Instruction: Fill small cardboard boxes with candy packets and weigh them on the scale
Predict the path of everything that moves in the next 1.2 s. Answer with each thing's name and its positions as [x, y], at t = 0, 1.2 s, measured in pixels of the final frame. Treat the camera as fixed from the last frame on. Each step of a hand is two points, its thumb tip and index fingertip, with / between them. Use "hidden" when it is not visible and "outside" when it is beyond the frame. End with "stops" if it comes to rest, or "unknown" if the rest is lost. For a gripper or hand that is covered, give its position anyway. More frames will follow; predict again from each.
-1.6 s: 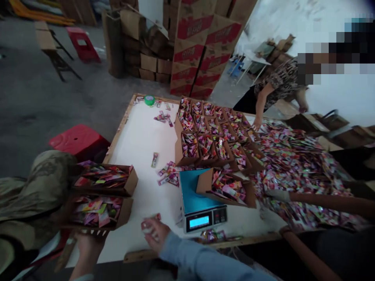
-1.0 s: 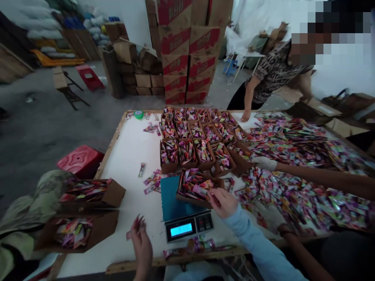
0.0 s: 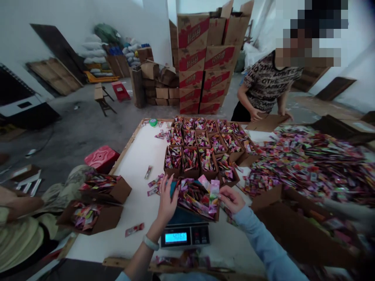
left hand: [177, 190]/[174, 176] [149, 204]/[150, 200]
right hand: [218, 194]/[218, 197] [203, 194]/[202, 197]

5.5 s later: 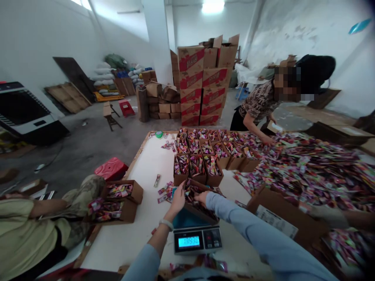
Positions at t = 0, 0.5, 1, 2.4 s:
small cardboard box of candy: [199, 201] [197, 201] [193, 199] [192, 196]
left hand: [183, 189]/[186, 181] [181, 190]/[183, 181] [176, 186]/[177, 180] [164, 191]/[165, 185]

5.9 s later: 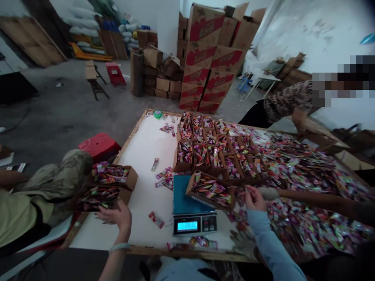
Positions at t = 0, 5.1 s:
small cardboard box of candy: [103, 198] [115, 171]
left hand: [121, 200]/[100, 208] [174, 232]/[174, 236]
right hand: [243, 194]/[242, 191] [174, 235]/[172, 227]

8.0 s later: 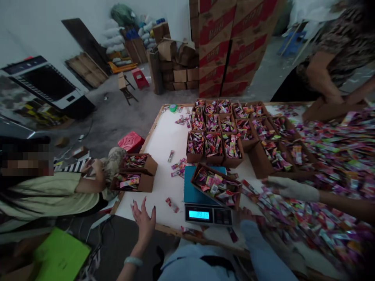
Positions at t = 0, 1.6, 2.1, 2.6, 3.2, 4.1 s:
small cardboard box of candy: [216, 187] [134, 206] [119, 191] [129, 179] stops
right hand: [242, 213]/[236, 210] [141, 194]/[145, 191] [153, 225]/[154, 220] [224, 244]/[221, 239] [227, 219]/[223, 213] [215, 189]/[212, 174]

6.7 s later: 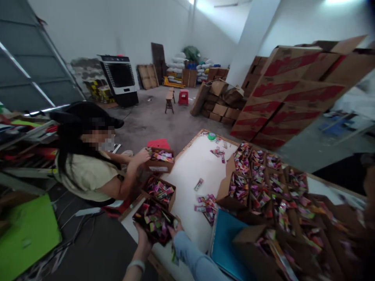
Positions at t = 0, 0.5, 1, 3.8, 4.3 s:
small cardboard box of candy: [155, 222] [149, 195] [158, 187] stops
small cardboard box of candy: [271, 254] [271, 254] [271, 254] [156, 225] [143, 203]
left hand: [137, 220]/[151, 216] [151, 201]/[153, 199] [166, 204]/[159, 207] unknown

